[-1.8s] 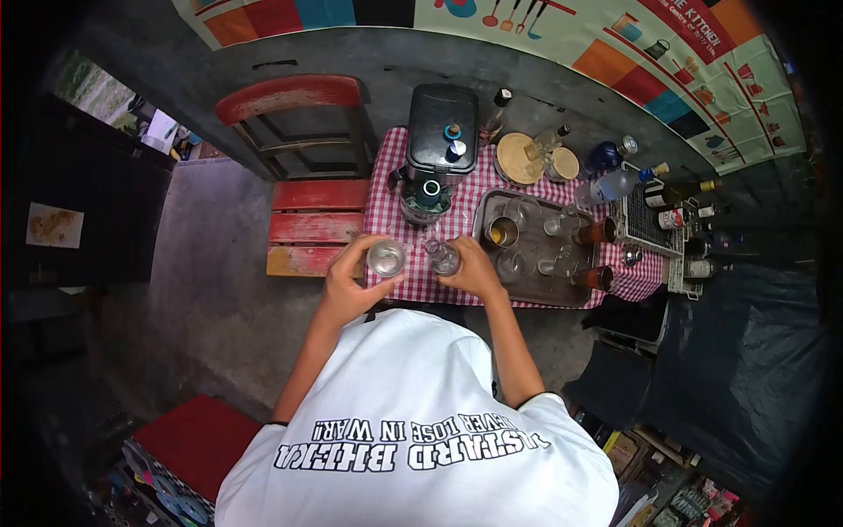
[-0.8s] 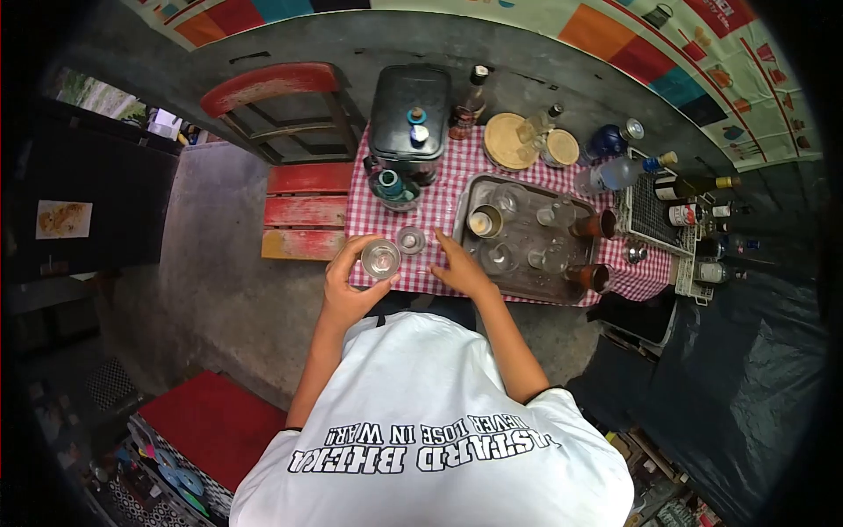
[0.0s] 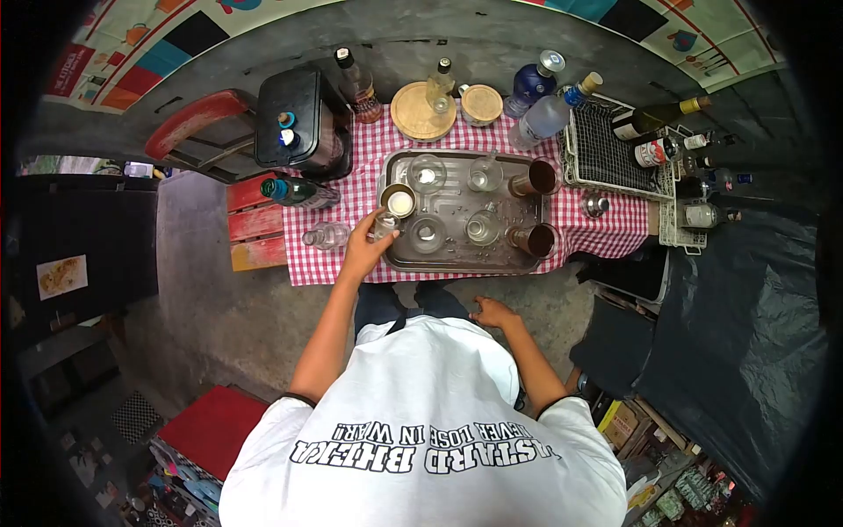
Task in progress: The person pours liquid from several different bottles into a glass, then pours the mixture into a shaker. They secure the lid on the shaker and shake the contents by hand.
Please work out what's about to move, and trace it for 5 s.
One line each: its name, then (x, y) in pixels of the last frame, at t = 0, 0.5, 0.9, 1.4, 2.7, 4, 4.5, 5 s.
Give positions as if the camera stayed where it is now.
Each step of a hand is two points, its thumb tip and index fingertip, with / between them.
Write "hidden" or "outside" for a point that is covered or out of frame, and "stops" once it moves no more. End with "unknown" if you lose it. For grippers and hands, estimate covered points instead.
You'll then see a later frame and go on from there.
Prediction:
small clear shot glass: (383, 227) (390, 201) (383, 207) (340, 293) (239, 262) (319, 243) (376, 255) (381, 261)
clear glass bottle with blue neck label: (328, 237) (328, 237) (328, 237) (328, 237) (334, 225) (400, 250) (453, 263) (457, 262)
left hand: (395, 234)/(383, 209) (396, 215)/(381, 183) (389, 227)/(380, 195) (355, 302)/(337, 278) (250, 273)/(238, 247) (334, 267)/(321, 219) (390, 280)/(376, 230) (396, 286)/(380, 237)
right hand: (469, 318)/(474, 299) (475, 313)/(475, 294) (469, 303)/(469, 283) (407, 296)/(397, 274) (331, 238)/(343, 208) (423, 289)/(429, 217) (490, 296)/(491, 223) (503, 293)/(489, 217)

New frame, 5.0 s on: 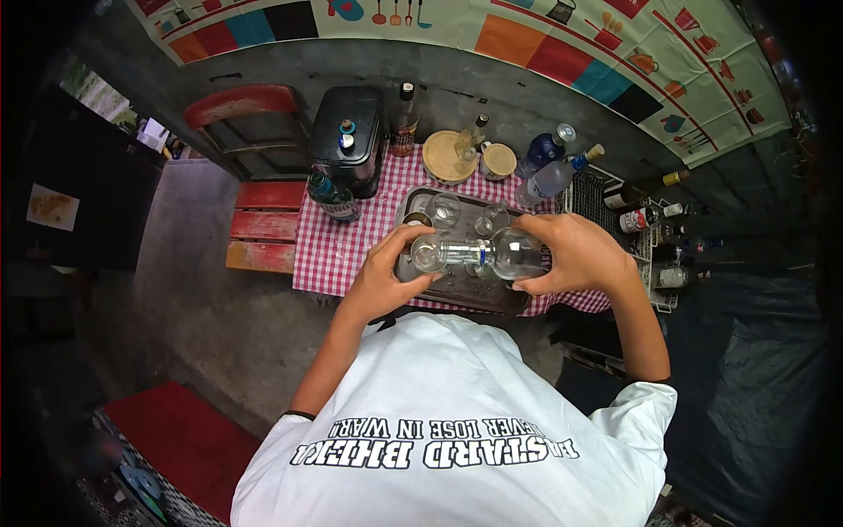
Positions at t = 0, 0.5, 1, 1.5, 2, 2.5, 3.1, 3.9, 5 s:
small clear shot glass: (428, 253) (406, 246) (320, 230) (236, 236) (239, 232) (277, 231) (391, 239) (414, 223) (316, 268)
clear glass bottle with blue neck label: (499, 254) (479, 241) (402, 224) (350, 230) (345, 237) stops
left hand: (435, 277)/(433, 232) (415, 268)/(411, 223) (342, 259)/(330, 208) (257, 255)/(243, 219) (254, 253)/(245, 217) (291, 255)/(282, 215) (394, 259)/(384, 227) (420, 232)/(405, 220) (323, 279)/(311, 257)
right hand: (527, 286)/(520, 230) (509, 274)/(505, 218) (412, 265)/(411, 205) (349, 251)/(359, 223) (342, 252)/(354, 223) (363, 267)/(379, 240) (452, 352)/(460, 349) (473, 355)/(476, 352) (363, 264)/(365, 243)

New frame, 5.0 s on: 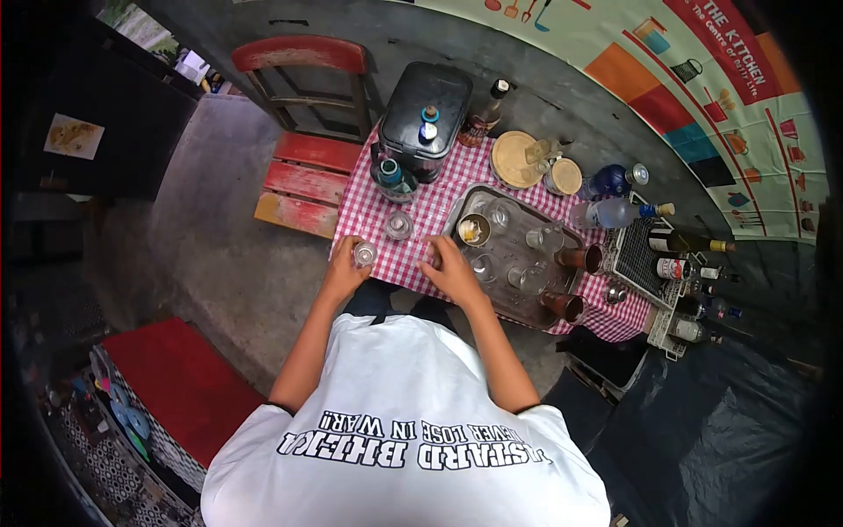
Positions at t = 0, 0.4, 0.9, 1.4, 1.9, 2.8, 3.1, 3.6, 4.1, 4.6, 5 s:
small clear shot glass: (365, 254) (360, 228) (366, 227) stops
clear glass bottle with blue neck label: (399, 225) (397, 222) (389, 212) stops
steel cocktail shaker cup: (473, 231) (473, 231) (473, 231) (473, 231) (473, 231) (473, 231) (473, 231) (473, 231) (473, 232) (475, 228) (486, 250)
domed steel shaker lid: (615, 292) (615, 292) (615, 292) (615, 292) (615, 292) (617, 293) (613, 295) (637, 315) (557, 302) (536, 296) (540, 280)
left hand: (368, 265)/(360, 240) (363, 238)/(360, 215) (364, 239)/(367, 216) (367, 242)/(369, 213) (343, 256)/(338, 231) (415, 335)/(408, 328) (447, 317)/(438, 308) (454, 263)/(440, 234) (466, 252)/(475, 210) (471, 247)/(475, 207) (483, 276)/(489, 226)
right hand: (420, 265)/(425, 242) (392, 232)/(397, 217) (383, 220)/(392, 203) (403, 257)/(418, 242) (458, 326)/(467, 323) (611, 300)/(626, 290) (610, 297)/(620, 289) (651, 320)/(645, 307) (573, 306)/(566, 292) (549, 300)/(546, 290) (558, 285)/(553, 275)

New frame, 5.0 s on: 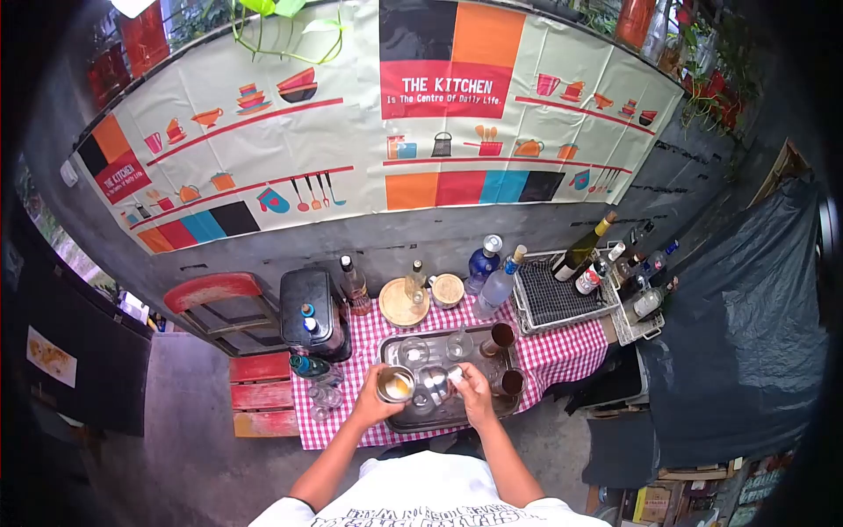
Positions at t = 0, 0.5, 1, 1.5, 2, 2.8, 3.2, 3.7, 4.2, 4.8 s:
steel cocktail shaker cup: (395, 385) (438, 404) (497, 390) (552, 366) (558, 358) (468, 368) (415, 362) (396, 359) (461, 392) (521, 383)
domed steel shaker lid: (439, 382) (468, 393) (545, 376) (585, 350) (595, 343) (486, 353) (410, 338) (393, 335) (467, 372) (525, 368)
left hand: (407, 404)/(388, 367) (455, 423)/(434, 377) (514, 406)/(491, 359) (554, 382)/(524, 338) (564, 374)/(530, 329) (486, 390)/(438, 317) (437, 385)/(387, 310) (417, 385)/(379, 301) (480, 410)/(451, 350) (545, 390)/(501, 347)
right hand: (454, 377)/(450, 372) (471, 391)/(472, 372) (526, 385)/(524, 349) (566, 383)/(570, 316) (576, 375)/(575, 307) (481, 388)/(471, 304) (418, 382)/(414, 297) (402, 375)/(399, 305) (463, 420)/(459, 361) (508, 404)/(516, 353)

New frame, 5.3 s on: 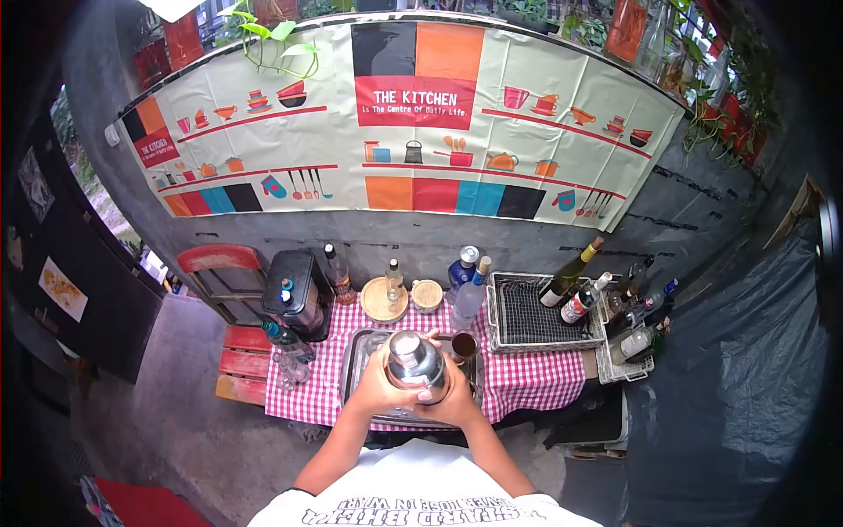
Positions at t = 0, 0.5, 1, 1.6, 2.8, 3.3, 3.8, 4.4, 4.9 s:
steel cocktail shaker cup: (421, 377) (380, 362) (331, 353) (327, 347) (430, 371) (475, 396) (453, 367) (373, 358) (352, 364)
domed steel shaker lid: (411, 354) (362, 334) (320, 326) (319, 315) (414, 337) (461, 364) (452, 332) (384, 327) (373, 342)
left hand: (431, 395)/(427, 338) (387, 356)/(372, 315) (324, 350)/(332, 314) (329, 332)/(326, 305) (443, 360)/(437, 330) (494, 393)/(491, 358) (473, 382)/(450, 333) (389, 383)/(353, 328) (344, 389)/(338, 344)
right hand: (406, 407)/(421, 352) (366, 377)/(392, 333) (316, 373)/(345, 331) (314, 357)/(350, 326) (406, 383)/(452, 344) (443, 422)/(476, 358) (439, 398)/(461, 346) (358, 374)/(390, 310) (382, 352)/(386, 338)

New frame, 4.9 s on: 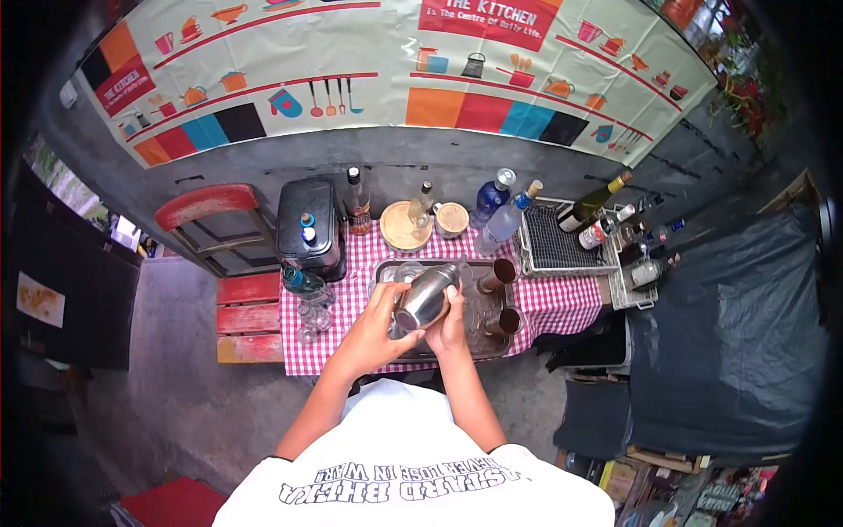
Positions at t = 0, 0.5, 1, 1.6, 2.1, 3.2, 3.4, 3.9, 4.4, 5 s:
steel cocktail shaker cup: (418, 307) (458, 315) (514, 301) (525, 310) (484, 318) (384, 344) (394, 346) (462, 352) (515, 351) (556, 334)
domed steel shaker lid: (441, 278) (478, 300) (542, 276) (541, 295) (519, 286) (406, 329) (436, 316) (504, 326) (535, 337) (580, 319)
left hand: (422, 339)/(409, 286) (457, 334)/(441, 283) (522, 326)/(510, 278) (522, 334)/(505, 296) (488, 344)/(465, 304) (392, 372)/(373, 323) (398, 372)/(379, 327) (454, 379)/(445, 338) (512, 369)/(511, 321) (562, 363)/(562, 321)
right hand: (447, 288)/(442, 270) (457, 335)/(497, 290) (543, 287)/(540, 266) (525, 325)/(564, 280) (508, 307)/(531, 269) (378, 366)/(421, 314) (432, 326)/(455, 296) (482, 345)/(521, 309) (508, 366)/(562, 325) (577, 319)/(566, 308)

